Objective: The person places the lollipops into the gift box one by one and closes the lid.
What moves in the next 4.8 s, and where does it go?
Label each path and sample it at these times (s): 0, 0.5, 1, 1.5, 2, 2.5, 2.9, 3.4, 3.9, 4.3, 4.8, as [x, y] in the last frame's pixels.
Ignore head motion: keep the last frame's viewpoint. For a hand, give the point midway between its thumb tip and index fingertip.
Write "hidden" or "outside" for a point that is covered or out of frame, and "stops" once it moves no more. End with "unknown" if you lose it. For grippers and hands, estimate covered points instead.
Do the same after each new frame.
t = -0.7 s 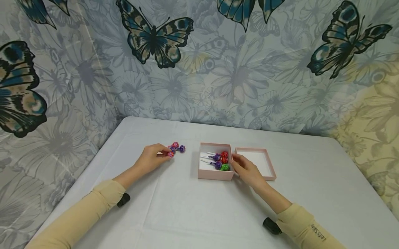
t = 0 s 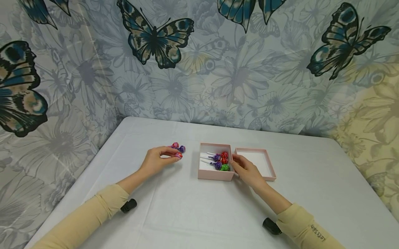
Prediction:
pink lollipop: [178, 156] [187, 155] [203, 150] [217, 152] [219, 163] [219, 168] stops
left hand: [184, 156] [192, 156] [207, 151] [222, 152] [226, 164] [226, 169] [226, 169] [226, 168] [225, 168] [226, 163] [222, 154]

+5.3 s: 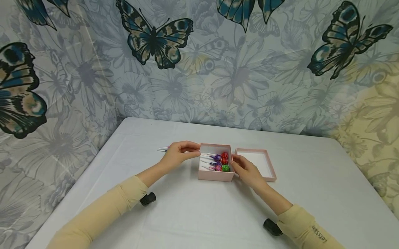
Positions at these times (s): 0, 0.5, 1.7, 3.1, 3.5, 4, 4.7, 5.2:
purple lollipop: hidden hidden [172, 151] [184, 148] [193, 144] [211, 142] [218, 156] [220, 159]
left hand: [205, 151] [183, 149] [179, 152] [189, 148] [198, 144] [215, 143] [224, 156] [228, 159]

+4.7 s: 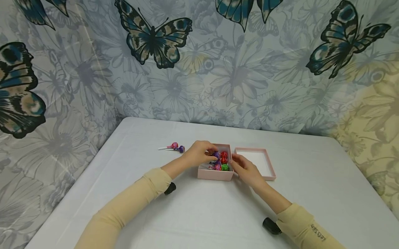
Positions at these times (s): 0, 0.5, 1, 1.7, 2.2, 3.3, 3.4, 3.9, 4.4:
left hand: [223, 156] [227, 159] [228, 158] [228, 156] [223, 149] [192, 140] [189, 140] [182, 140] [181, 144]

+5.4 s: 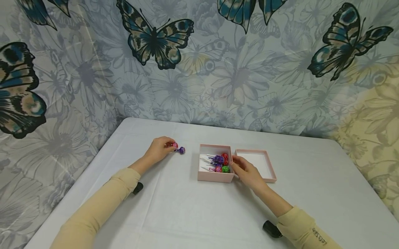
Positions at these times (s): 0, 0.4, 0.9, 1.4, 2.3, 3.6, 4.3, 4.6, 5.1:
pink lollipop: [175, 145] [176, 144] [182, 146] [189, 145] [218, 146] [220, 152] stops
left hand: [181, 146] [181, 145] [186, 147] [194, 146] [223, 146] [227, 153] [226, 153] [226, 152] [223, 149]

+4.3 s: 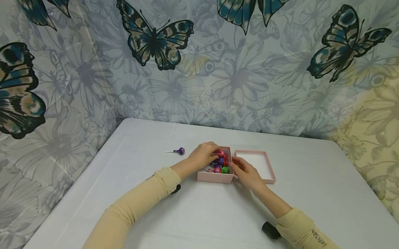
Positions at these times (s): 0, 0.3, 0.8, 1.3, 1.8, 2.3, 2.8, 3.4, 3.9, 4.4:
purple lollipop: [181, 151] [181, 151] [181, 151] [181, 151] [181, 151] [182, 151] [181, 151] [183, 149] [189, 146] [202, 145]
left hand: [226, 154] [225, 153] [223, 150] [208, 144] [189, 146] [187, 150] [187, 152] [189, 150] [193, 147] [206, 146]

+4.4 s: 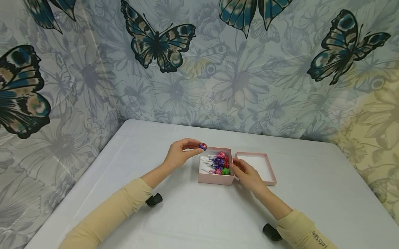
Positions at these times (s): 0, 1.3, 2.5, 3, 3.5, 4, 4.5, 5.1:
purple lollipop: [203, 146] [221, 165] [219, 168] stops
pink gift box lid: [256, 168] [256, 168] [256, 168] [256, 168] [256, 168] [256, 168] [255, 168] [262, 159]
left hand: [207, 147] [228, 166] [205, 154] [204, 161] [208, 155] [259, 176] [264, 176] [251, 162]
right hand: [237, 162] [237, 162] [236, 162] [235, 163] [247, 157] [278, 162] [277, 169] [286, 160]

